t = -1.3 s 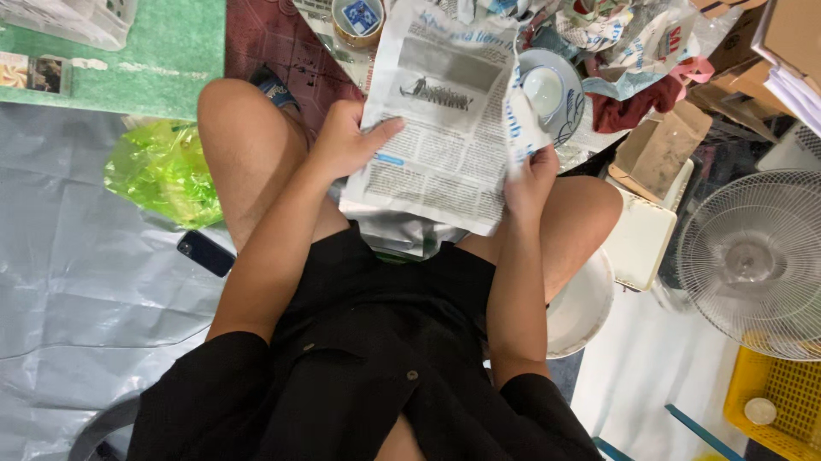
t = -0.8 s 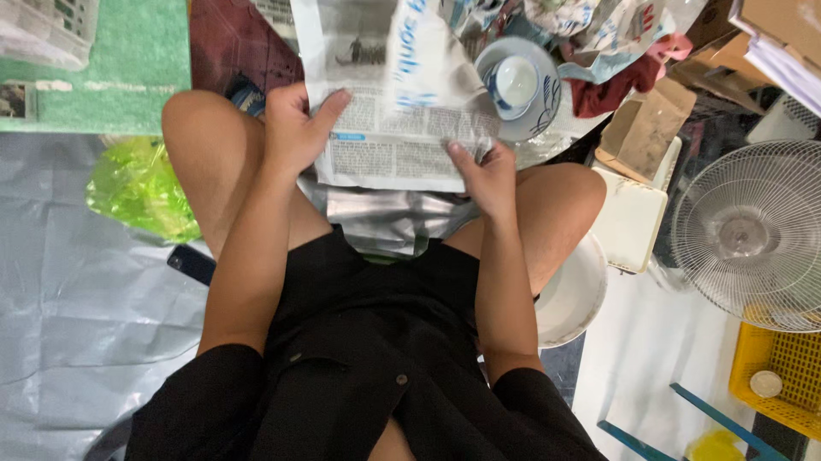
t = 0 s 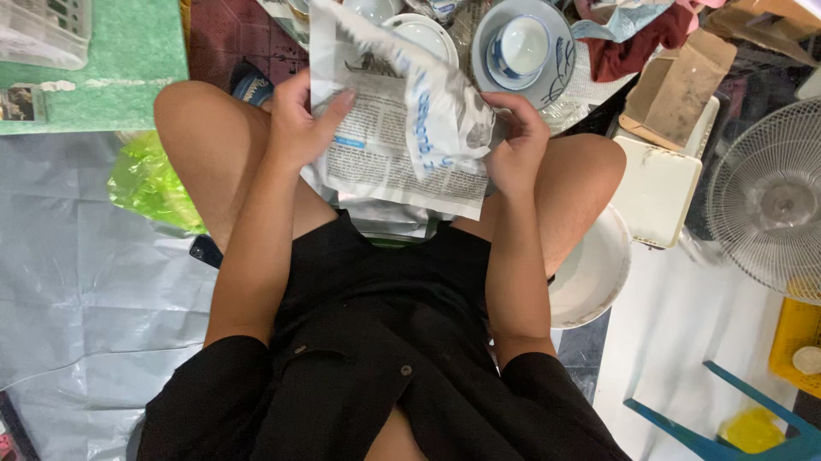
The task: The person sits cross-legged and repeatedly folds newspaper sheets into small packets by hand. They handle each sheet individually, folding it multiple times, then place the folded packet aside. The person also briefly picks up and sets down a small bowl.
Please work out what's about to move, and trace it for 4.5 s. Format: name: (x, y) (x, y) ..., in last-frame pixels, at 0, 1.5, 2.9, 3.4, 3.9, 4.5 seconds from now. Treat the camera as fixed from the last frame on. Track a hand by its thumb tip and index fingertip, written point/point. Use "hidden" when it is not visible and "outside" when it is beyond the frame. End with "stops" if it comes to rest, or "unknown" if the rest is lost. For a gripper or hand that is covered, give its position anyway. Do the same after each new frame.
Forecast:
newspaper sheet with blue headline: (400, 115) (396, 150) (418, 165) (421, 164) (405, 175) (407, 120)
left hand: (351, 93)/(349, 80) (324, 86)/(324, 64) (408, 132)/(396, 131) (408, 151)/(387, 141) (389, 135)/(379, 124) (372, 101)/(361, 105)
right hand: (483, 120)/(488, 94) (460, 114)/(485, 82) (478, 109)/(476, 108) (471, 115)/(481, 109) (453, 149)/(468, 139) (433, 131)/(437, 114)

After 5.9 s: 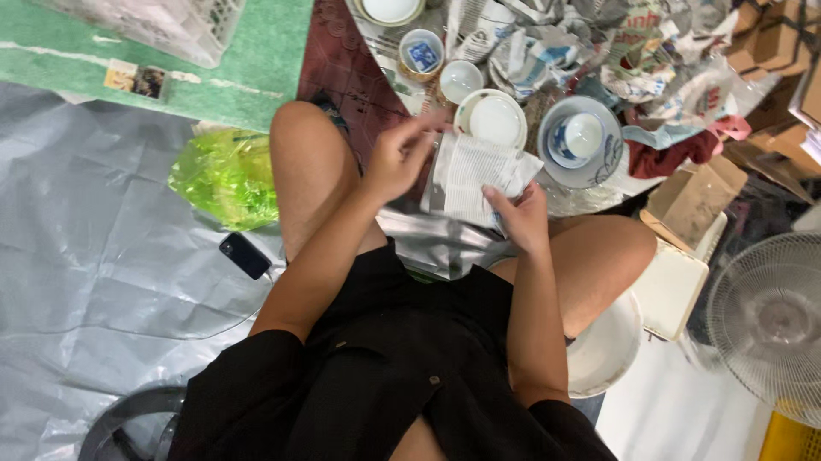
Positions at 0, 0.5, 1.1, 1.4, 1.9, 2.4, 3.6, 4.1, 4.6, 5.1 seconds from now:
newspaper sheet with blue headline: (477, 181) (473, 176) (474, 180) (465, 175) (472, 185) (488, 193) (471, 215) (478, 174) (472, 187) (471, 184)
left hand: (431, 144)/(441, 127) (445, 165)/(447, 156) (430, 159)/(442, 167) (418, 159)/(437, 167) (465, 184)/(467, 176) (455, 176)/(439, 177) (475, 212)/(460, 205) (479, 172)/(473, 168) (453, 168)/(470, 175) (459, 167)/(476, 158)
right hand: (492, 196)/(501, 176) (493, 188)/(490, 183) (515, 186)/(510, 186) (513, 179)/(510, 167) (472, 191)/(477, 180) (535, 183)/(531, 179) (501, 194)/(510, 189) (486, 184)/(493, 174) (497, 173)/(490, 169) (473, 184)/(473, 173)

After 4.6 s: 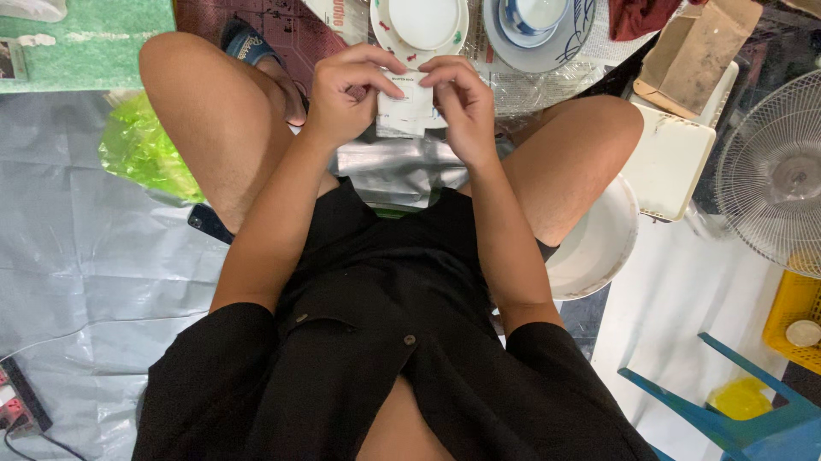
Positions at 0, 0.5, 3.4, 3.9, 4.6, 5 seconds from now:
left hand: (380, 84)/(400, 89) (385, 81)/(401, 65) outside outside (428, 27)/outside (427, 29)/outside
right hand: (435, 78)/(425, 75) (413, 99)/(411, 85) (292, 166)/(265, 141) (381, 70)/(365, 52) outside outside

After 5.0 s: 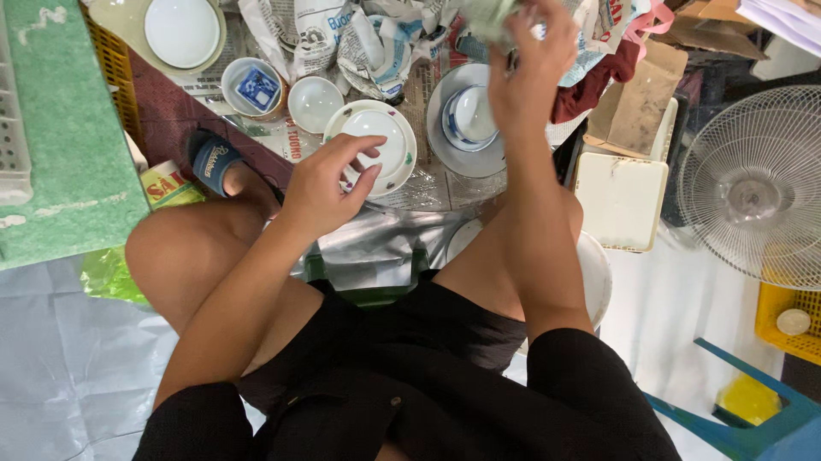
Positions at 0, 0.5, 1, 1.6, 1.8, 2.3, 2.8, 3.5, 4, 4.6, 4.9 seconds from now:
newspaper sheet with green and red advert: (494, 19) (319, 170) (335, 192) (285, 177) (269, 166) (334, 181) (327, 157) (257, 119) (269, 134) (319, 138) (334, 152)
small red bowl with white inside: hidden hidden hidden hidden hidden hidden hidden (350, 161) (459, 116) (473, 114) (460, 127)
left hand: (377, 169)/(382, 139) (275, 130)/(344, 128) (306, 135)/(377, 149) (231, 131)/(328, 117) (186, 119)/(273, 88) (296, 178)/(298, 100) (287, 127)/(307, 92) (172, 95)/(147, 72) (190, 96)/(192, 67) (245, 93)/(248, 68) (283, 109)/(277, 86)
right hand: (475, 54)/(492, 28) (358, 209)/(353, 169) (360, 190)/(354, 160) (368, 201)/(377, 207) (350, 227)/(363, 212) (348, 201)/(347, 155) (362, 194)/(360, 183) (383, 191)/(383, 178) (458, 138)/(469, 133) (450, 137)/(465, 122) (393, 192)/(415, 111)

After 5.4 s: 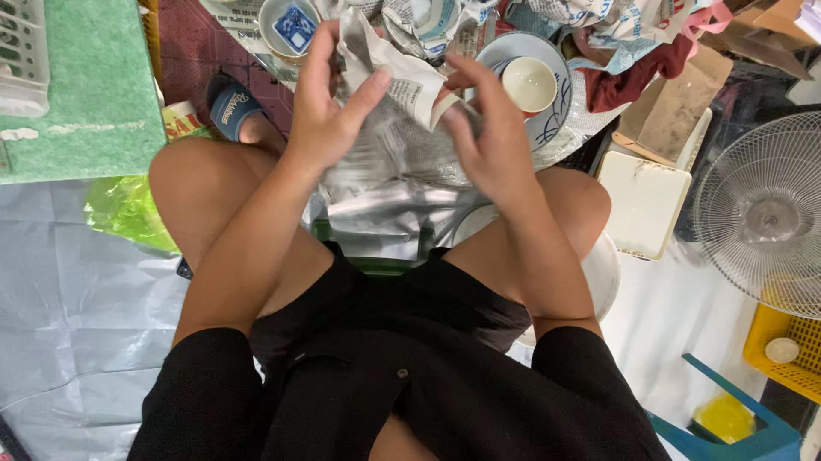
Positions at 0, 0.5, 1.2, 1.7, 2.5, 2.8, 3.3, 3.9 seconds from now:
newspaper sheet with green and red advert: (395, 109) (441, 159) (393, 135) (391, 82) (437, 81) (433, 88) (435, 137) (410, 130)
left hand: (383, 77)/(364, 28) (378, 117)/(388, 99) (335, 40)/(331, 31) (297, 31)/(294, 14) (382, 96)/(384, 73) (353, 84)/(357, 69) (302, 78)/(313, 91) (280, 82)/(301, 84)
right hand: (448, 111)/(454, 67) (506, 81)/(517, 71) (471, 99)/(526, 33) (472, 78)/(494, 53) (518, 54)/(508, 51) (521, 57)/(520, 43) (491, 113)/(495, 88) (488, 92)/(499, 75)

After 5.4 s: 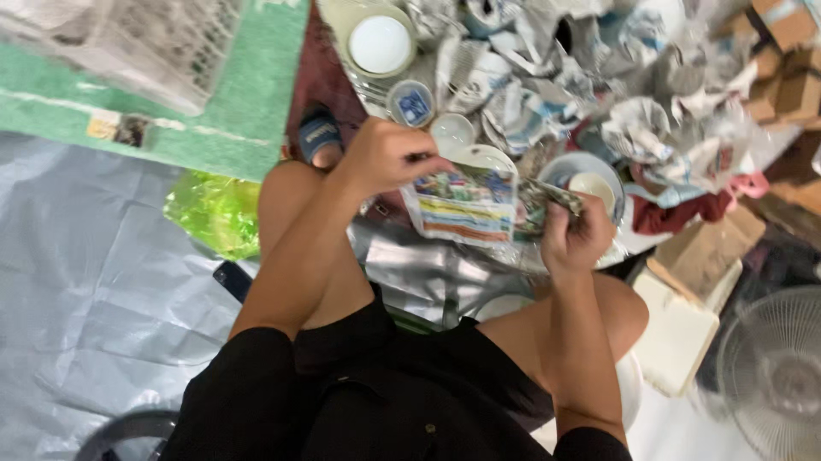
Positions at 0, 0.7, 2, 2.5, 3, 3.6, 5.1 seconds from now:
newspaper sheet with green and red advert: (488, 205) (483, 198) (489, 190) (512, 175) (506, 182) (495, 142) (500, 177)
left hand: (454, 165)/(434, 156) (475, 182)/(460, 171) (474, 166)/(463, 161) (454, 155)/(422, 147) (479, 192)/(479, 178) (465, 132)/(455, 130) (446, 132)/(461, 143)
right hand: (559, 174)/(564, 173) (548, 175)/(540, 170) (552, 174)/(544, 165) (600, 160)/(592, 154) (532, 204)/(546, 174) (501, 188)/(509, 174) (546, 159)/(546, 167)

